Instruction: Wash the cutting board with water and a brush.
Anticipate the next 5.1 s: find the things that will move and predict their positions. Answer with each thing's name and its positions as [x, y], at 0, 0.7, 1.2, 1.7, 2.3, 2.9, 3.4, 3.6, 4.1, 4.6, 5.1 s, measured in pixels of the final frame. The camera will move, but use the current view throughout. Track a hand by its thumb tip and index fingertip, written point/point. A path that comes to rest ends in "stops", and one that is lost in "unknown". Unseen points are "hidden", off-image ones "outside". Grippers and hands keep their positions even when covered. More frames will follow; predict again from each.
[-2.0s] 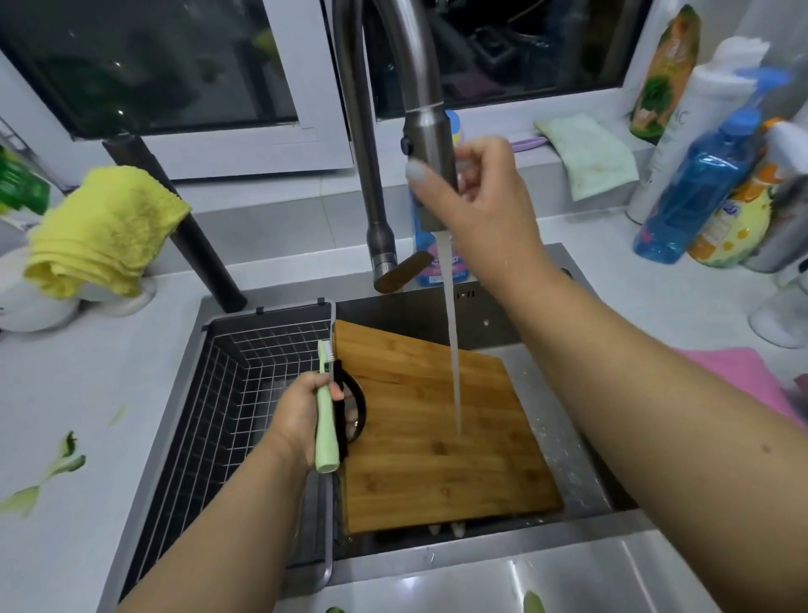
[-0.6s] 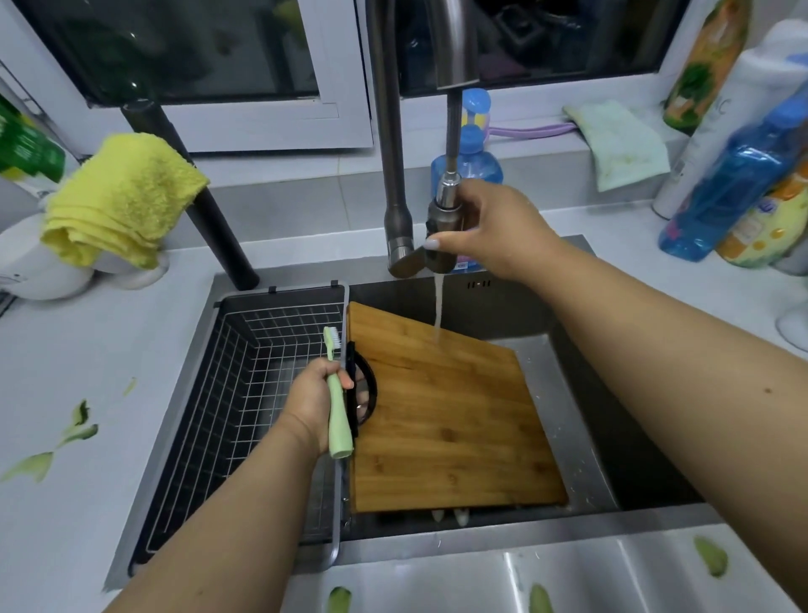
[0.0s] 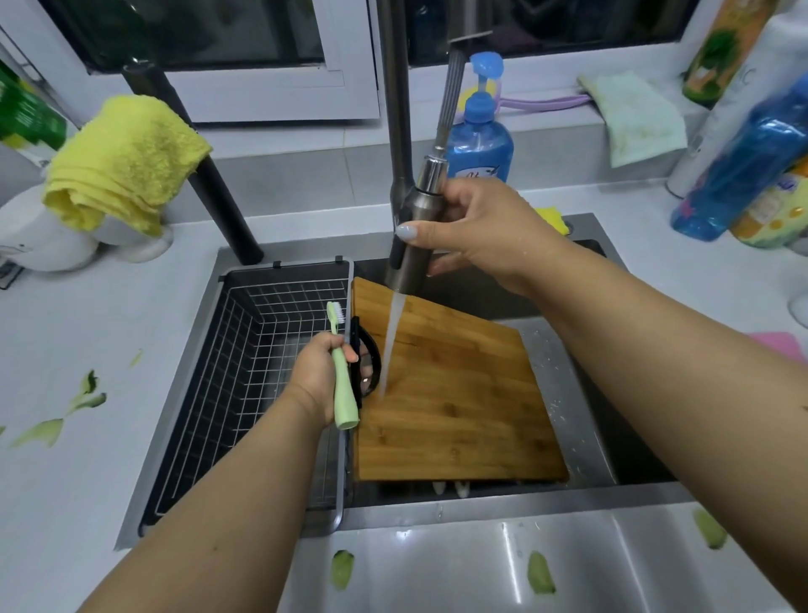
light green toothbrush: [341, 368] [341, 369] [341, 368] [342, 368] [344, 371] [344, 372] [346, 374] [345, 373] [358, 369] [379, 346] [501, 347]
metal pull-out faucet spray head: [415, 240] [508, 233] [432, 242] [442, 209] [509, 207] [443, 244] [460, 175] [470, 140] [477, 110] stops
left hand: [349, 350]/[352, 358] [349, 352]/[349, 358] [350, 348]/[358, 357] [350, 345]/[358, 357] [351, 349]/[353, 358] [352, 353]/[354, 361] [353, 350]/[356, 363] [355, 350]/[362, 360] [353, 340]/[372, 363] [368, 319]/[385, 356] [388, 317]/[399, 338]
right hand: [399, 233]/[403, 209] [485, 236]/[482, 216] [422, 245]/[418, 219] [424, 216]/[429, 188] [485, 214]/[494, 182] [425, 245]/[435, 220] [435, 159]/[447, 144] [445, 114]/[457, 101] [452, 131]/[486, 107] [387, 364]/[397, 359] [496, 357]/[495, 367]

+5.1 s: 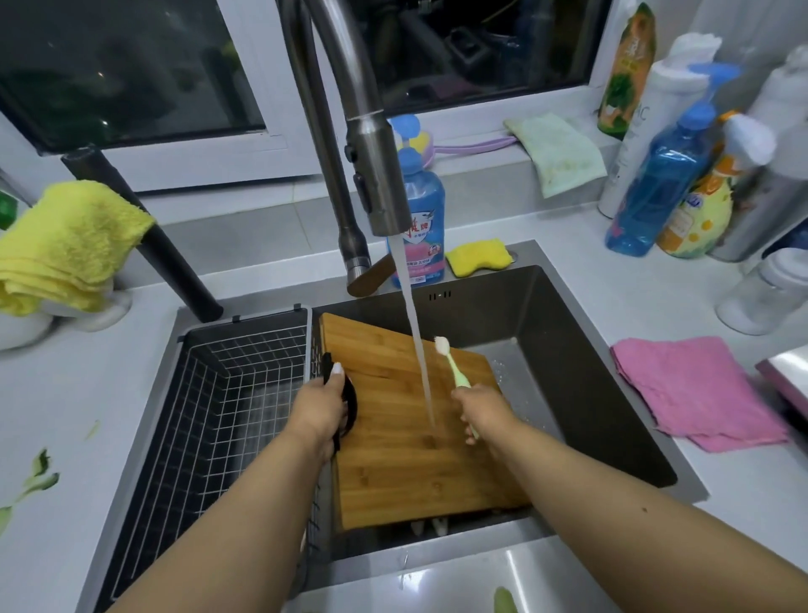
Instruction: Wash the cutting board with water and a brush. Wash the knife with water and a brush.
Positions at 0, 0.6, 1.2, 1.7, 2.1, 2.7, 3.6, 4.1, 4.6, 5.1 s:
wooden cutting board with black handle: [414, 423] [397, 418] [342, 401] [289, 402] [219, 398] [232, 418] [244, 433] [167, 457] stops
light green toothbrush: [460, 378] [515, 383] [449, 394] [381, 386] [303, 374] [296, 384] [297, 385] [412, 409] [506, 416] [492, 427]
white-handled knife with tapered blade: hidden hidden hidden [458, 419] [458, 419] [458, 419] [458, 419] [458, 419] [458, 419] [472, 426]
left hand: [342, 362]/[356, 381] [315, 335]/[316, 357] [177, 340]/[172, 366] [22, 380]/outside outside outside [31, 386]/[6, 382] [348, 391]/[350, 403] [458, 436]/[463, 436] [481, 436]/[495, 446]
right hand: [455, 388]/[456, 397] [511, 384]/[513, 404] [442, 403]/[445, 414] [375, 397]/[382, 408] [298, 388]/[315, 394] [288, 395]/[301, 404] [292, 393]/[295, 406] [415, 441]/[418, 439] [506, 437]/[505, 434] [484, 438]/[475, 449]

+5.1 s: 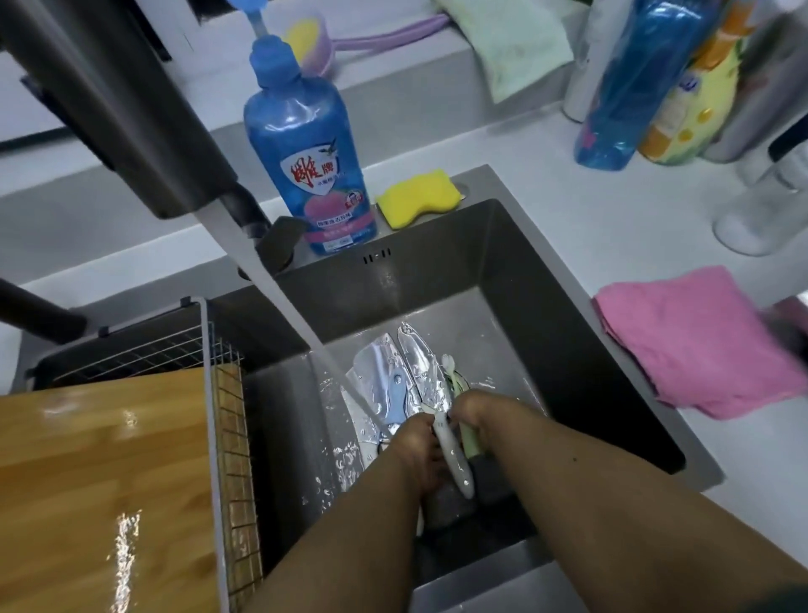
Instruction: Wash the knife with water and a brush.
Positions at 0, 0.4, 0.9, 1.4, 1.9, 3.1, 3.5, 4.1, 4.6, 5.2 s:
light green toothbrush: [461, 399] [463, 393] [429, 421] [433, 425] [431, 417] [450, 399] [453, 397] [437, 428] [422, 443] [474, 394]
white-handled knife with tapered blade: [437, 407] [433, 407] [375, 431] [371, 446] [378, 443] [384, 436] [383, 438] [379, 442] [381, 446] [373, 457]
left hand: [447, 422]/[463, 439] [443, 420]/[457, 423] [379, 469]/[371, 475] [382, 491]/[364, 495] [382, 491]/[371, 492] [387, 449]/[393, 477] [369, 438]/[392, 481] [367, 443]/[390, 485] [372, 441]/[394, 487] [384, 496]/[379, 504]
right hand: [453, 414]/[443, 428] [454, 399]/[456, 418] [442, 432]/[428, 417] [447, 439]/[429, 425] [443, 427]/[429, 430] [461, 415]/[442, 399] [465, 416]/[449, 399] [453, 441]/[432, 419] [434, 455]/[413, 435] [487, 410]/[482, 408]

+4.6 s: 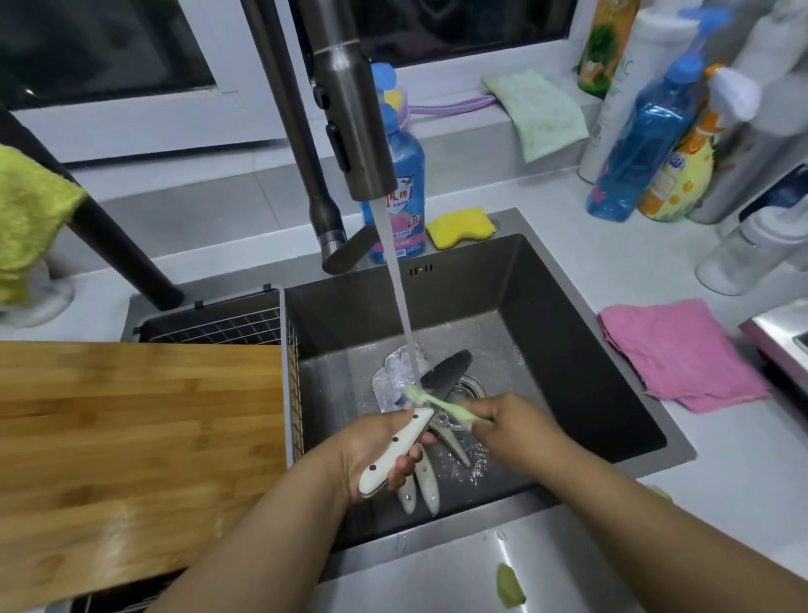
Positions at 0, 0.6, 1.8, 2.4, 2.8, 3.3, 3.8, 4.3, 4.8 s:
light green toothbrush: [456, 411] [498, 381] [462, 400] [450, 414] [447, 407] [419, 395] [417, 403] [439, 395] [479, 391]
white-handled knife with tapered blade: [420, 413] [415, 420] [374, 415] [370, 423] [352, 422] [209, 414] [261, 435] [275, 441] [275, 441]
left hand: [416, 405]/[432, 442] [423, 448]/[420, 452] [378, 428]/[380, 428] [374, 438]/[375, 439] [356, 432]/[357, 442] [213, 425]/[214, 419] [262, 449]/[256, 446] [273, 381]/[282, 390] [415, 423]/[418, 426]
right hand: [466, 420]/[448, 405] [509, 393]/[503, 394] [472, 412]/[465, 411] [457, 423]/[451, 420] [455, 415]/[448, 411] [417, 404]/[421, 405] [408, 409]/[416, 412] [430, 405]/[439, 406] [471, 399]/[481, 397]

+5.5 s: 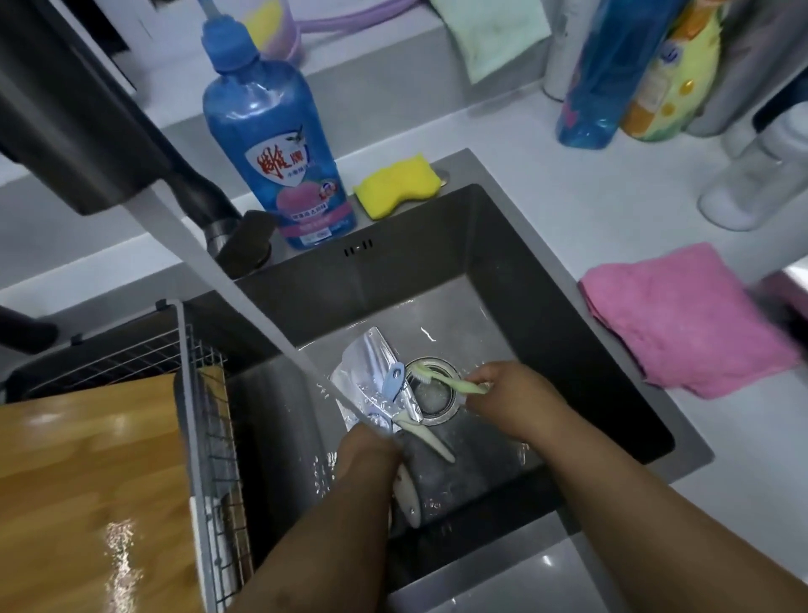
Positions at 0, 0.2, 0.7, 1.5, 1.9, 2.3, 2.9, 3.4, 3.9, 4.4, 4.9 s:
light green toothbrush: [460, 384] [460, 382] [440, 382] [414, 428] [425, 422] [480, 344] [399, 436] [396, 407] [436, 357] [440, 370] [435, 402]
white-handled cleaver with broad blade: [366, 423] [364, 424] [324, 423] [339, 433] [370, 436] [371, 439] [369, 427] [370, 430] [361, 442] [350, 431] [354, 433]
left hand: [410, 437]/[388, 442] [407, 443]/[381, 446] [320, 433]/[305, 442] [344, 464]/[325, 481] [360, 469]/[346, 485] [366, 473]/[354, 483] [371, 453]/[378, 473] [380, 502]/[373, 486] [380, 514]/[370, 502] [364, 500]/[357, 495] [360, 501]/[356, 491]
right hand: [456, 397]/[458, 387] [461, 396]/[461, 385] [442, 394]/[451, 398] [427, 439]/[409, 431] [435, 429]/[423, 422] [489, 354]/[485, 357] [417, 445]/[403, 422] [412, 419]/[400, 392] [448, 367]/[433, 352] [448, 380]/[442, 357] [443, 410]/[429, 399]

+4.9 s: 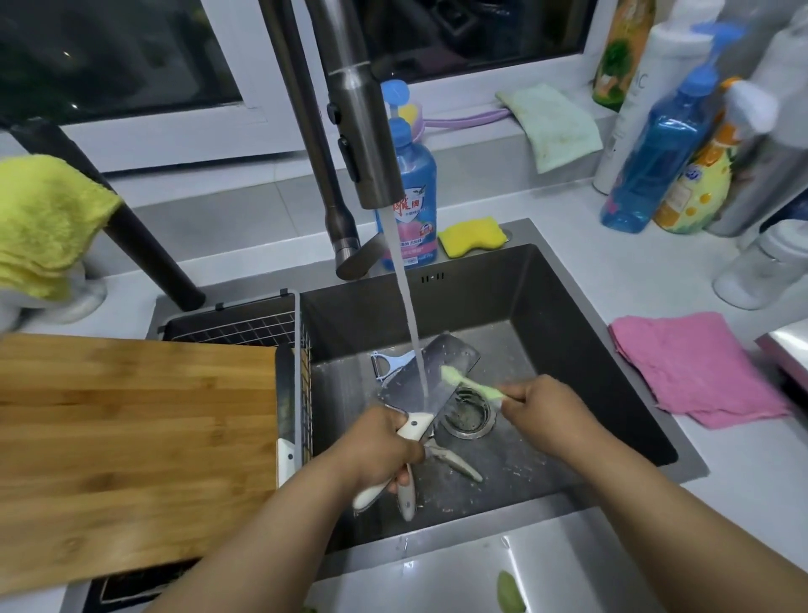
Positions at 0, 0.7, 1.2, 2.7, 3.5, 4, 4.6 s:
light green toothbrush: [486, 392] [484, 400] [473, 392] [436, 399] [426, 400] [433, 399] [467, 394]
white-handled cleaver with broad blade: [420, 404] [410, 412] [422, 411] [298, 398] [239, 424] [252, 435] [253, 429]
left hand: [420, 454]/[415, 449] [396, 414]/[406, 434] [418, 425]/[423, 432] [302, 417]/[303, 426] [243, 435]/[243, 435] [254, 447]/[241, 464] [422, 378]/[418, 396]
right hand: [493, 397]/[481, 390] [497, 411]/[486, 397] [479, 401]/[469, 387] [442, 405]/[436, 411] [433, 409]/[425, 410] [440, 408]/[434, 412] [474, 397]/[468, 400]

